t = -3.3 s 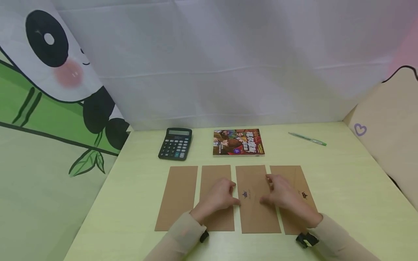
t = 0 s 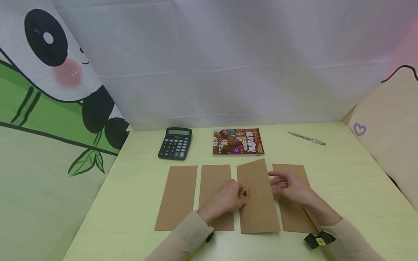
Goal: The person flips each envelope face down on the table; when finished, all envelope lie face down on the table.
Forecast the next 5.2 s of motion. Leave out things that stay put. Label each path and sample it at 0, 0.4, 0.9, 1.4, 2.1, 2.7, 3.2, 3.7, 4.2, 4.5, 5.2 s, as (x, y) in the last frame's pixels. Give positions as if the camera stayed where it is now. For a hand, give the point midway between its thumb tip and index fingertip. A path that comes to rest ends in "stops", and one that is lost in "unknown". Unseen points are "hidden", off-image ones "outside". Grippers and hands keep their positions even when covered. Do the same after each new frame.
left hand: (238, 199) (244, 197) (247, 187) (250, 183) (250, 175) (245, 171) (239, 176) (235, 183) (234, 198) (235, 201) (237, 207)
right hand: (263, 182) (260, 183) (254, 189) (251, 188) (250, 183) (249, 182) (251, 186) (253, 191) stops

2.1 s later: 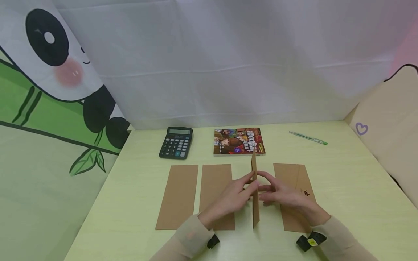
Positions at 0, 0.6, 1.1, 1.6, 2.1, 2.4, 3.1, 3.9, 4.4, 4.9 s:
left hand: (251, 175) (246, 171) (240, 176) (236, 183) (235, 198) (236, 201) (238, 206) (246, 187) (261, 185) (272, 194)
right hand: (250, 183) (250, 182) (252, 186) (254, 190) (254, 191) (255, 192) (254, 193) (262, 189) (282, 187) (300, 189)

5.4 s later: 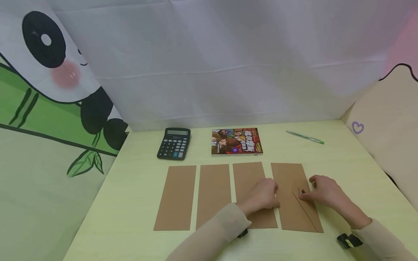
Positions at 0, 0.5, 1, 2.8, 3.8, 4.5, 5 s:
left hand: (268, 200) (268, 200) (270, 201) (289, 185) (293, 175) (289, 176) (281, 184)
right hand: (298, 188) (300, 187) (302, 186) (294, 187) (292, 182) (291, 183) (291, 187)

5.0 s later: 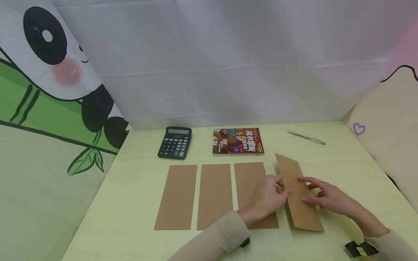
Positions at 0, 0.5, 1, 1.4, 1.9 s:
left hand: (283, 184) (276, 196) (274, 202) stops

